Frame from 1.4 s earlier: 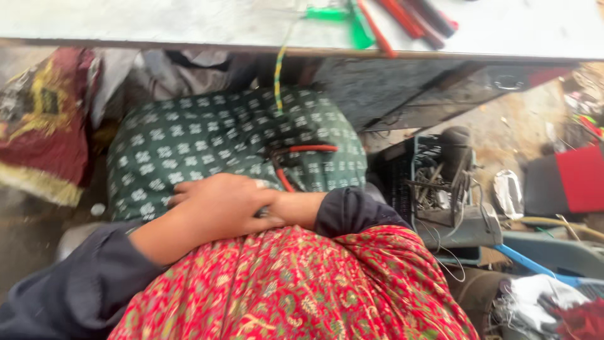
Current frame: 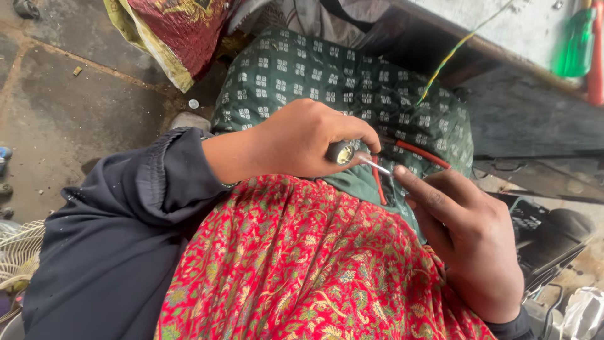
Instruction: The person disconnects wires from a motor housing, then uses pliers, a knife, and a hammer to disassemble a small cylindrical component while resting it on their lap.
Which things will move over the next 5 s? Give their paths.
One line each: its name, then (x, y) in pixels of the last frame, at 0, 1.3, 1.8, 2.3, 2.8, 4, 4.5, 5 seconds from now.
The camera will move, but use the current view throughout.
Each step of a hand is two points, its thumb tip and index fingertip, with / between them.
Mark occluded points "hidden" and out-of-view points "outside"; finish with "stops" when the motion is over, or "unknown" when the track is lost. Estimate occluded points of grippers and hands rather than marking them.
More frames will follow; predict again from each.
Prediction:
small black cylindrical component: (342, 152) (333, 196) (335, 185) (335, 194) (335, 199) (336, 185) (339, 201) (339, 191)
thin green-handled screwdriver: (385, 171) (363, 199) (362, 190) (357, 199) (359, 205) (351, 189) (361, 204) (358, 195)
left hand: (366, 163)/(373, 149) (337, 203)/(359, 204) (348, 196)/(368, 190) (340, 203)/(361, 205) (340, 206)/(357, 205) (350, 200)/(363, 194) (342, 210)/(357, 210) (349, 199)/(368, 193)
right hand: (415, 205)/(402, 170) (397, 238)/(370, 204) (382, 223)/(370, 193) (386, 236)/(367, 203) (390, 239)/(370, 209) (374, 223)/(361, 192) (393, 236)/(373, 208) (385, 230)/(371, 199)

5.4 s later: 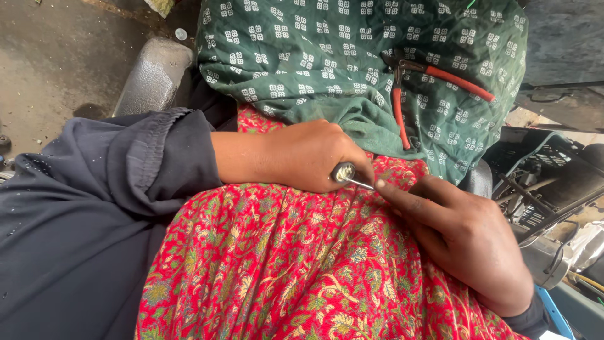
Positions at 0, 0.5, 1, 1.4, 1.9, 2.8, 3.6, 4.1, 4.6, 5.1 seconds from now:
small black cylindrical component: (343, 173) (348, 55) (354, 93) (364, 108) (358, 85) (383, 18) outside outside outside outside
thin green-handled screwdriver: (370, 188) (435, 121) (396, 127) (393, 136) (423, 144) outside outside stops
left hand: (351, 183)/(370, 186) (359, 90)/(356, 38) (358, 102)/(367, 85) (355, 113)/(381, 94) (370, 109)/(388, 69) (362, 49)/outside outside outside stops
right hand: (403, 218)/(382, 184) (428, 152)/(435, 113) (409, 170)/(406, 131) (404, 179)/(402, 138) (419, 171)/(425, 129) outside outside outside outside outside

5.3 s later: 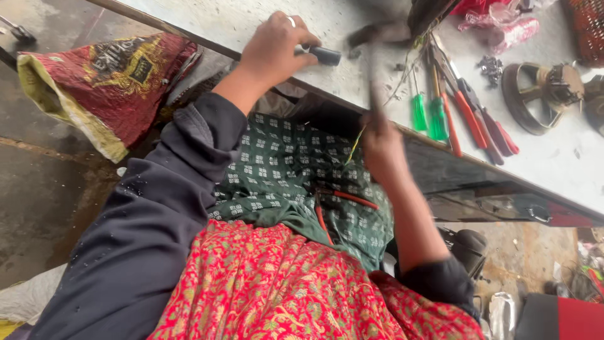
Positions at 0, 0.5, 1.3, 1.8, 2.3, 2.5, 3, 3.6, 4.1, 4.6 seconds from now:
small black cylindrical component: (323, 56) (316, 56) (316, 53) (320, 57) (321, 61) (321, 60) (325, 62) (326, 63) (327, 67) (330, 69)
claw hammer: (376, 74) (374, 75) (391, 123) (379, 116) (412, 74) (526, 70) (380, 82) (402, 104) (494, 69) (477, 85)
left hand: (316, 61)/(316, 46) (313, 60)/(314, 45) (307, 54)/(321, 42) (315, 61)/(322, 49) (313, 64)/(316, 47) (314, 65)/(317, 47) (321, 64)/(322, 45) (318, 69)/(321, 53) (319, 71)/(322, 58) (318, 72)/(324, 59)
right hand: (395, 118)/(401, 100) (386, 122)/(398, 90) (382, 168)/(405, 135) (373, 160)/(389, 125) (399, 130)/(418, 93) (423, 119)/(426, 111) (392, 126)/(387, 126) (385, 149)/(393, 135) (413, 135)/(451, 107) (403, 136)/(420, 123)

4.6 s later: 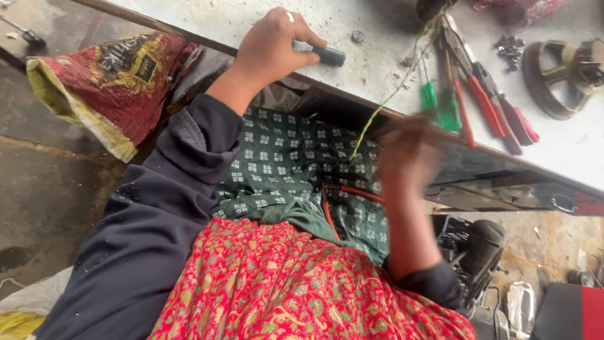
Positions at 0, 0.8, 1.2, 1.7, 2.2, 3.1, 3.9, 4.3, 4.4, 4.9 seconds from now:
small black cylindrical component: (327, 56) (318, 32) (312, 27) (319, 46) (320, 50) (308, 53) (312, 53) (316, 51) (317, 50) (319, 58)
claw hammer: (479, 62) (455, 87) (445, 87) (368, 86) (379, 68) (391, 71) (418, 88) (363, 97) (377, 86) (388, 72)
left hand: (315, 59)/(320, 46) (311, 36)/(320, 24) (305, 33)/(312, 13) (313, 53)/(320, 39) (313, 57)/(316, 40) (310, 56)/(311, 42) (311, 52)/(309, 44) (315, 47)/(313, 32) (314, 46)/(309, 38) (320, 53)/(310, 47)
right hand: (405, 121)/(422, 107) (430, 142)/(461, 107) (420, 144)/(452, 108) (367, 132)/(383, 95) (378, 119)/(399, 81) (383, 125)/(401, 94) (400, 139)/(417, 114) (359, 143)/(380, 104) (369, 135)/(392, 95) (374, 120)/(400, 81)

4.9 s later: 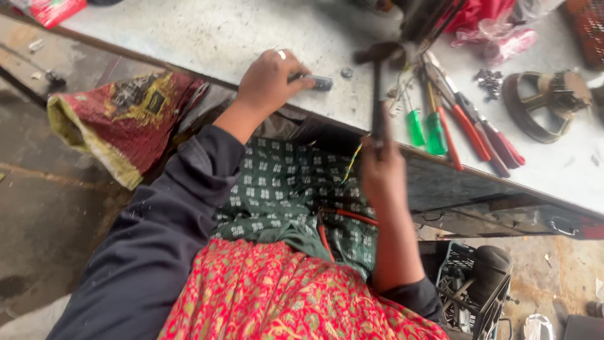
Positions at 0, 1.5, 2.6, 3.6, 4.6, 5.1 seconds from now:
small black cylindrical component: (316, 83) (312, 115) (306, 152) (294, 174) (292, 177) (290, 170)
claw hammer: (379, 94) (458, 116) (406, 116) (436, 110) (490, 132) (490, 132)
left hand: (317, 79)/(308, 73) (303, 123)/(304, 102) (307, 165)/(315, 153) (322, 188)/(301, 171) (312, 192)/(304, 172) (312, 184)/(304, 171)
right hand: (368, 139)/(391, 103) (416, 165)/(464, 134) (385, 165)/(413, 130) (417, 159)/(444, 128) (422, 113)/(428, 111) (423, 107)/(428, 102)

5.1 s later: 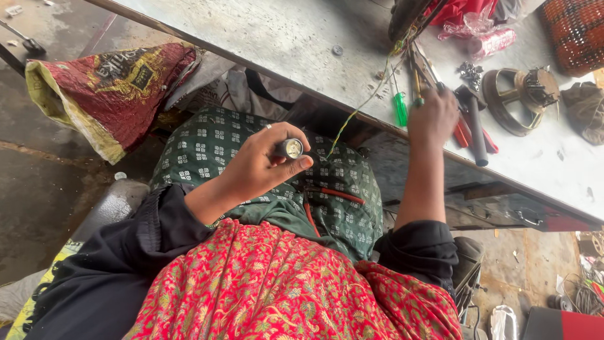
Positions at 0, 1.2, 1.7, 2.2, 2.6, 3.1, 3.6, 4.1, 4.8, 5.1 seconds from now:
small black cylindrical component: (290, 148) hidden hidden (327, 171) (317, 169) (310, 163) (306, 162) (301, 168) (277, 153) (274, 155)
thin green-handled screwdriver: (398, 99) hidden hidden hidden (427, 91) (400, 93) (406, 113) stops
claw hammer: (475, 125) (475, 125) (475, 125) (475, 125) (475, 125) (475, 125) (476, 86) (490, 133) (490, 133) hidden
knife with dark handle: hidden hidden hidden hidden hidden hidden hidden hidden (500, 27) (497, 83)
left hand: (312, 163)/(303, 150) (290, 155)/(282, 148) (304, 177)/(298, 169) (341, 185)/(337, 175) (335, 183)/(330, 171) (327, 177)/(323, 167) (321, 176)/(316, 168) (318, 179)/(311, 173) (305, 153)/(302, 146) (301, 151)/(299, 144)
right hand: (418, 99)/(422, 94) (471, 249)/(472, 245) outside (466, 262)/(474, 256) (409, 114)/(415, 106) (397, 102)/(396, 92) (478, 89)/(481, 78) (448, 73)/(444, 73) (479, 46)/(495, 42) (481, 76)/(492, 66)

